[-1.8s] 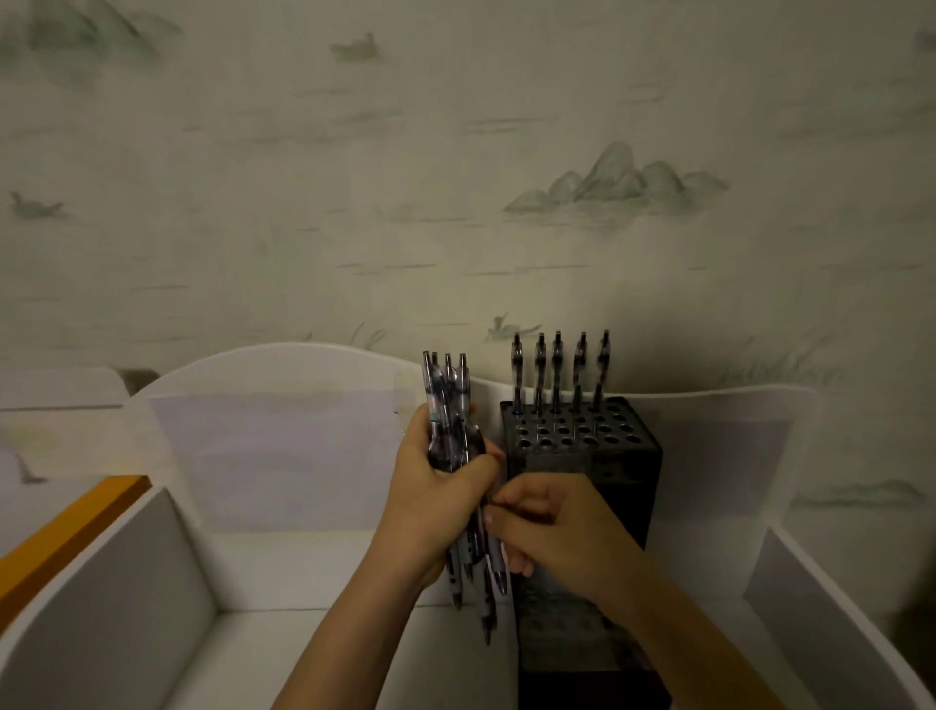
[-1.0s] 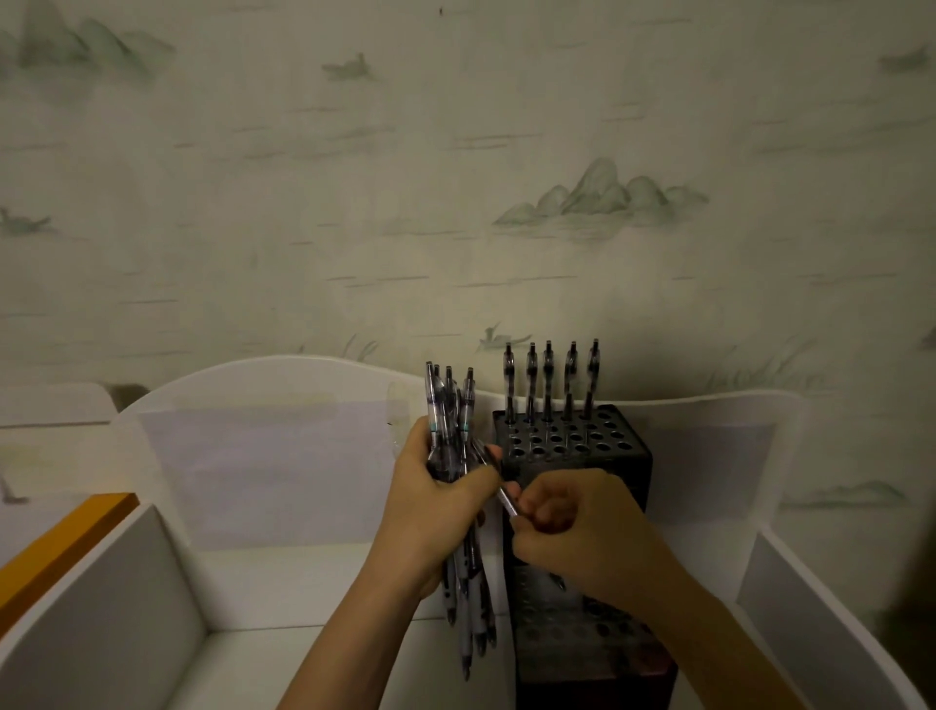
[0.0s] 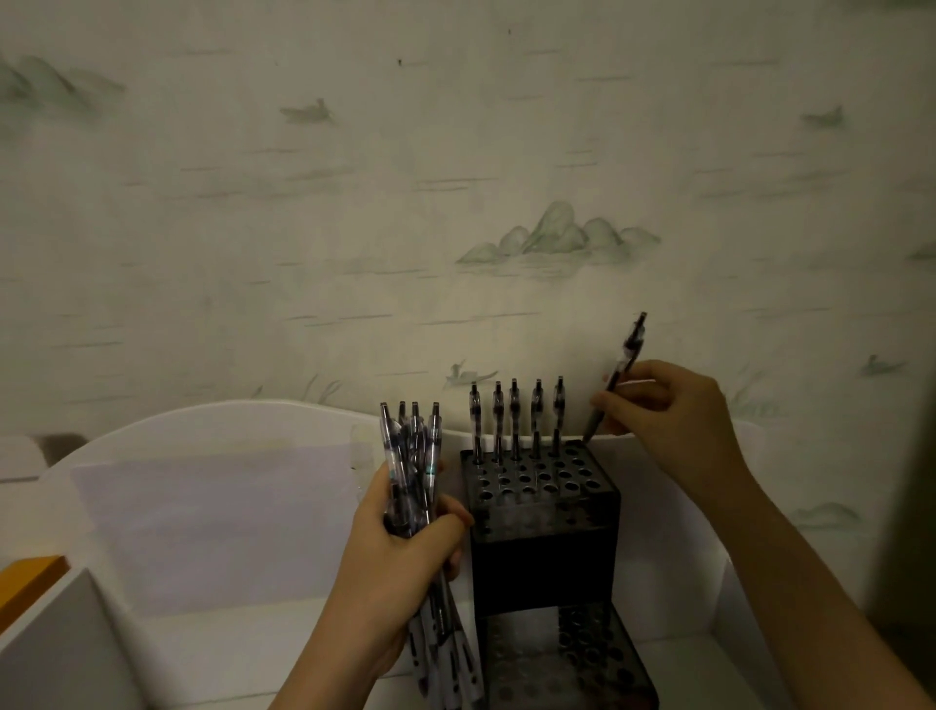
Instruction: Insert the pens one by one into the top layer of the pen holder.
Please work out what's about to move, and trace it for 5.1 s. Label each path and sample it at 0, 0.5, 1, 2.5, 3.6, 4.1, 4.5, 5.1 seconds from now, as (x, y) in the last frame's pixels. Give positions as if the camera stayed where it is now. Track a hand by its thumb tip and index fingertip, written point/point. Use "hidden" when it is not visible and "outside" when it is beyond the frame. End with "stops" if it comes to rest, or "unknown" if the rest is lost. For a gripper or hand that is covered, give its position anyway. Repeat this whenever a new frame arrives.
bunch of black gel pens: (427, 545) (422, 545) (429, 549) (376, 563) (348, 567) (361, 576) (371, 576) (382, 590)
black gel pen: (616, 378) (578, 398) (569, 413) (541, 412) stops
black gel pen: hidden hidden hidden (420, 605) (480, 411) (479, 435) stops
left hand: (455, 523)/(454, 479) (448, 527)/(449, 479) (455, 527)/(455, 485) (429, 498)/(405, 472) (394, 505)/(378, 480) (401, 505)/(385, 483) (406, 500)/(391, 485) (437, 516)/(417, 500)
right hand: (592, 398)/(609, 387) (560, 423)/(571, 408) (561, 453)/(573, 425) (410, 591)/(422, 578) (472, 418)/(483, 411) (470, 449)/(489, 428) (409, 566)/(431, 555) (390, 645)/(407, 620)

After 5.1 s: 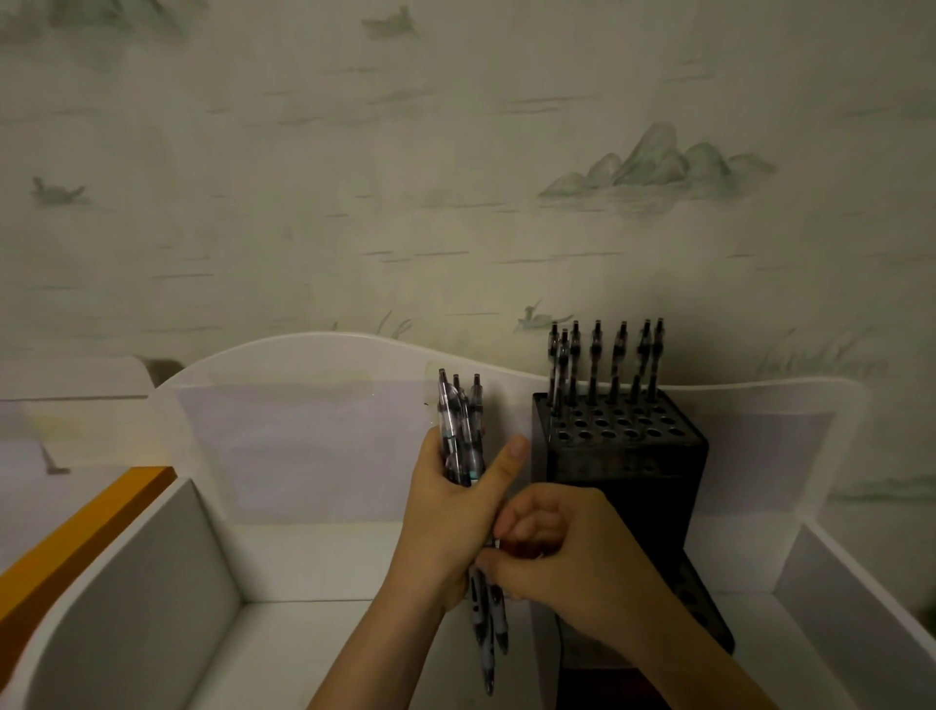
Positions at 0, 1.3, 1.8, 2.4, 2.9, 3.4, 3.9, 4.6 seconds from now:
bunch of black gel pens: (471, 512) (454, 483) (462, 487) (470, 494) (491, 500) (481, 492) (482, 498) (484, 488)
black gel pen: (487, 534) (597, 340) (582, 348) (580, 371) stops
black gel pen: hidden hidden hidden hidden hidden (495, 522) (534, 496) (625, 331)
left hand: (529, 446)/(500, 433) (504, 438)/(478, 420) (512, 439)/(486, 423) (521, 444)/(495, 423) (522, 420)/(513, 428) (516, 424)/(498, 428) (563, 467)/(520, 423) (524, 447)/(508, 445)
right hand: (478, 563)/(494, 542) (580, 386)/(585, 365) (575, 393)/(580, 377) (583, 401)/(591, 387) (499, 522)/(528, 510) (489, 576)/(507, 552) (545, 537)/(541, 530) (609, 376)/(616, 361)

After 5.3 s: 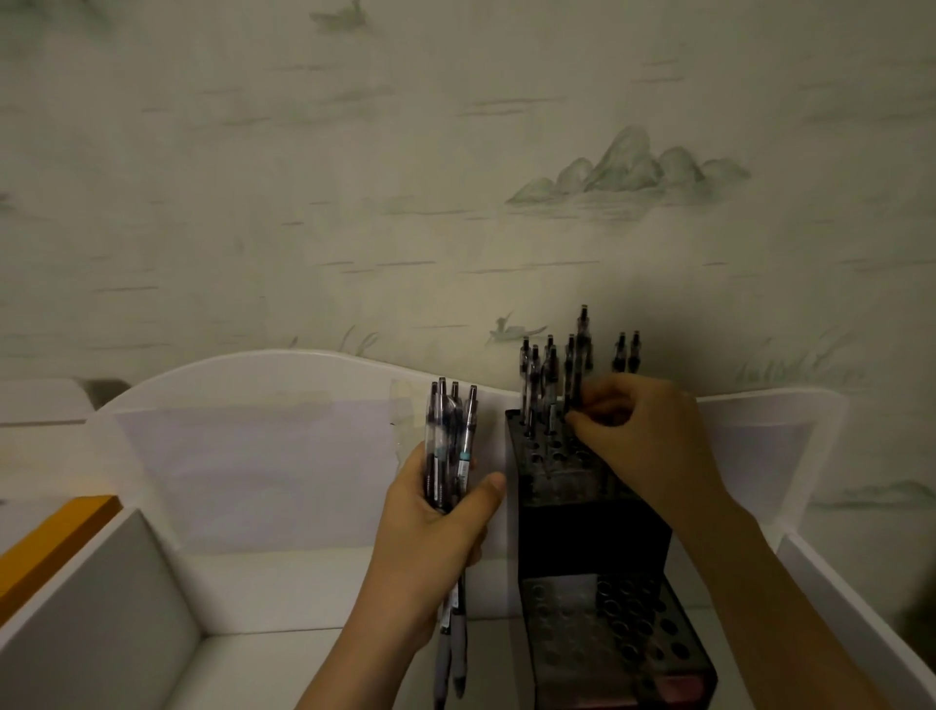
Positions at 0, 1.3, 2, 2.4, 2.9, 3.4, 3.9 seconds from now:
bunch of black gel pens: (449, 530) (444, 542) (442, 542) (455, 551) (465, 560) (472, 564) (464, 533)
black gel pen: (578, 367) (583, 379) (573, 390) stops
black gel pen: hidden hidden hidden hidden (488, 499) (571, 428) (629, 341)
left hand: (494, 474)/(478, 462) (494, 480)/(467, 462) (492, 483)/(467, 471) (513, 484)/(476, 447) (511, 508)/(512, 476) (522, 521)/(507, 520) (511, 490)/(497, 483)
right hand: (565, 412)/(573, 396) (558, 400)/(588, 410) (569, 422)/(589, 411) (518, 477)/(511, 477) (494, 459)/(491, 465) (598, 382)/(579, 388) (644, 298)/(620, 301)

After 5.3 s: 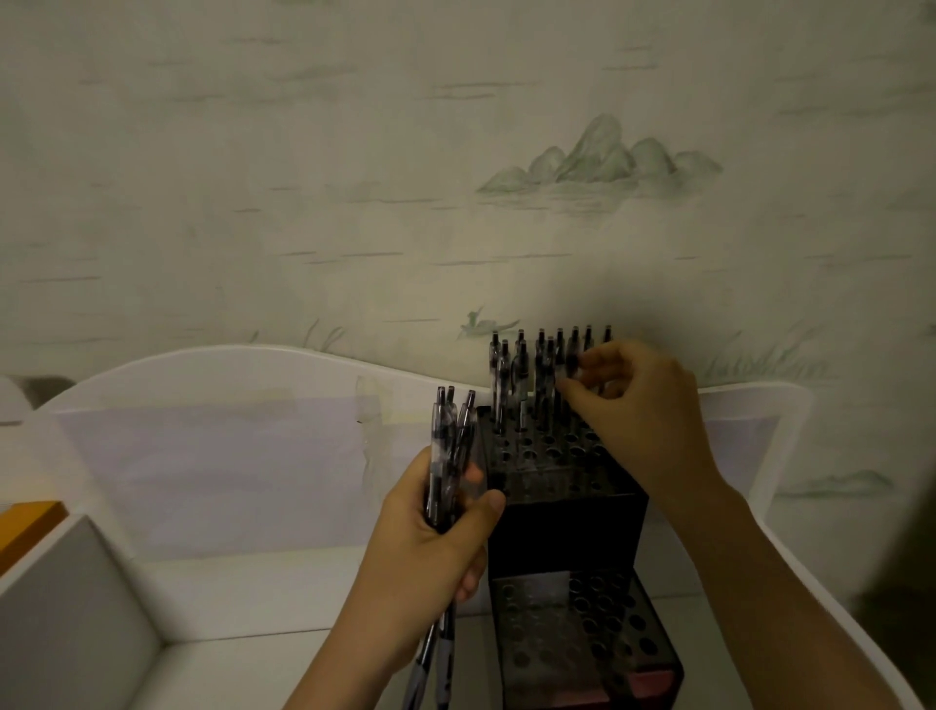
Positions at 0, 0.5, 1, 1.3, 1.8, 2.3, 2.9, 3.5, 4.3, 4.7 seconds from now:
bunch of black gel pens: (440, 539) (442, 542) (419, 537) (405, 537) (410, 524) (437, 509) (446, 509) (451, 524) (466, 530) (491, 514)
black gel pen: hidden hidden (427, 563) (421, 569) (508, 517) (631, 329) (599, 360) (596, 375) stops
black gel pen: hidden hidden hidden hidden hidden hidden hidden hidden (520, 453) (573, 418)
left hand: (489, 485)/(477, 478) (489, 483)/(471, 484) (466, 475)/(439, 482) (454, 468)/(431, 476) (479, 470)/(442, 477) (493, 457)/(470, 467) (502, 461)/(479, 471) (505, 476)/(484, 485) (532, 491)/(526, 465) (537, 463)/(539, 466)
right hand: (559, 376)/(578, 359) (561, 407)/(589, 387) (425, 639)/(453, 606) (428, 600)/(434, 598) (518, 557)/(521, 554) (603, 360)/(620, 353) (579, 388)/(594, 380) (584, 407)/(603, 393) (524, 411)/(541, 425) (569, 432)/(560, 399)

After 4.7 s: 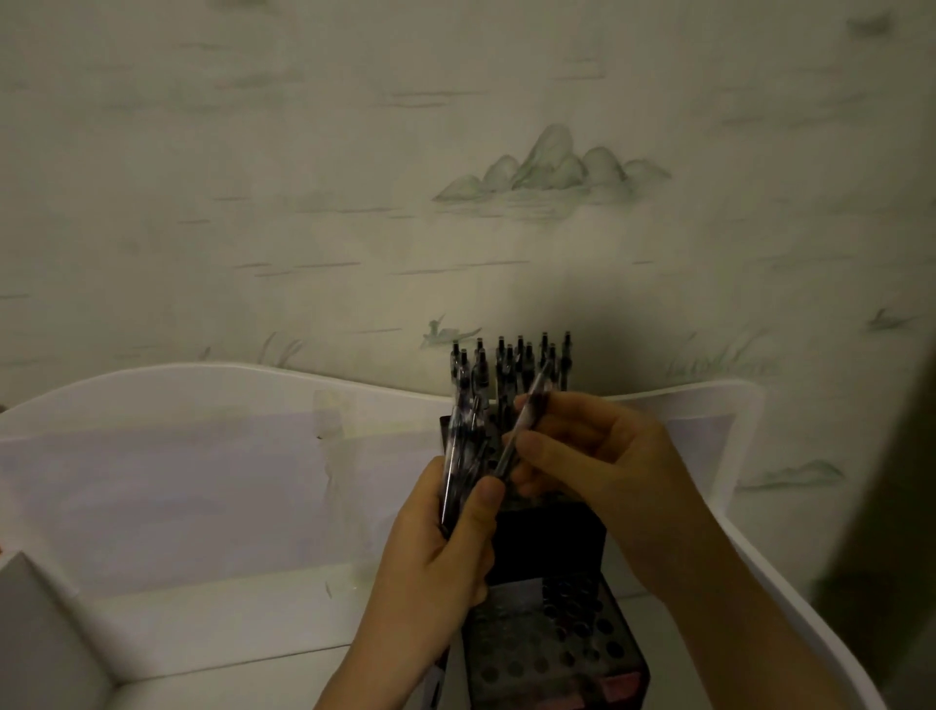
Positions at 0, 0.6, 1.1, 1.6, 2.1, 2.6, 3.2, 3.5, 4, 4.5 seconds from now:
bunch of black gel pens: (450, 530) (429, 530) (424, 537) (423, 538) (427, 535) (410, 533) (400, 554) (375, 549) (361, 544) (361, 546)
black gel pen: (519, 432) (603, 340) (591, 357) (577, 372) (562, 380) stops
black gel pen: hidden hidden hidden hidden hidden (429, 496) (436, 495) (491, 397) (480, 375) (471, 387)
left hand: (494, 475)/(499, 477) (474, 481)/(480, 507) (469, 480)/(478, 505) (466, 480)/(465, 506) (464, 474)/(470, 501) (417, 458)/(432, 510) (395, 483)/(413, 514) (389, 488)/(395, 512) (371, 489)/(389, 495) (374, 486)/(392, 494)
right hand: (526, 442)/(518, 408) (598, 335)/(613, 308) (585, 351)/(598, 321) (569, 373)/(581, 344) (571, 393)/(594, 356) (413, 475)/(437, 451) (464, 442)/(454, 442) (522, 344)/(519, 338) (496, 330)/(500, 322) (485, 347)/(484, 339)

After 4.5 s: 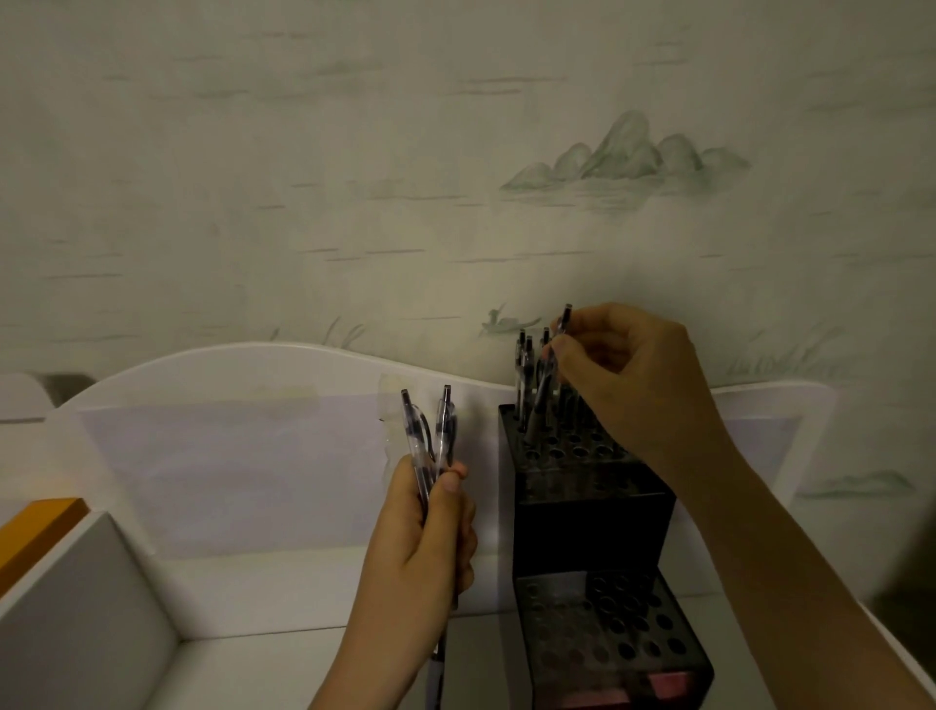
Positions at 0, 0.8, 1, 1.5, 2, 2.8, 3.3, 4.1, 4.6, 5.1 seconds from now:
bunch of black gel pens: (436, 524) (447, 526) (469, 529) (472, 532) (446, 523) (447, 523) (450, 526) (497, 560) (484, 702) (476, 694)
black gel pen: (547, 375) (526, 386) (526, 386) (526, 386) (526, 386) (526, 386) (526, 386) hidden hidden hidden
black gel pen: hidden hidden (481, 478) (521, 443) (593, 359) (556, 370) (548, 393) (557, 394) stops
black gel pen: hidden hidden hidden hidden (452, 472) (453, 464) (456, 467) (520, 475) (630, 349) (607, 354)
left hand: (449, 467)/(463, 477) (463, 473)/(477, 482) (487, 476)/(511, 480) (502, 492)/(534, 493) (469, 474)/(498, 477) (467, 466)/(495, 463) (474, 468)/(502, 465) (520, 490)/(532, 486) (518, 492)/(528, 479) (502, 487)/(512, 471)
right hand: (558, 336)/(557, 327) (516, 408)/(531, 399) (470, 443)/(472, 438) (529, 409)/(518, 420) (587, 326)/(595, 332) (532, 346)/(553, 338) (524, 418)/(562, 385) (535, 458)/(516, 464) (630, 335)/(634, 336) (599, 342)/(615, 341)

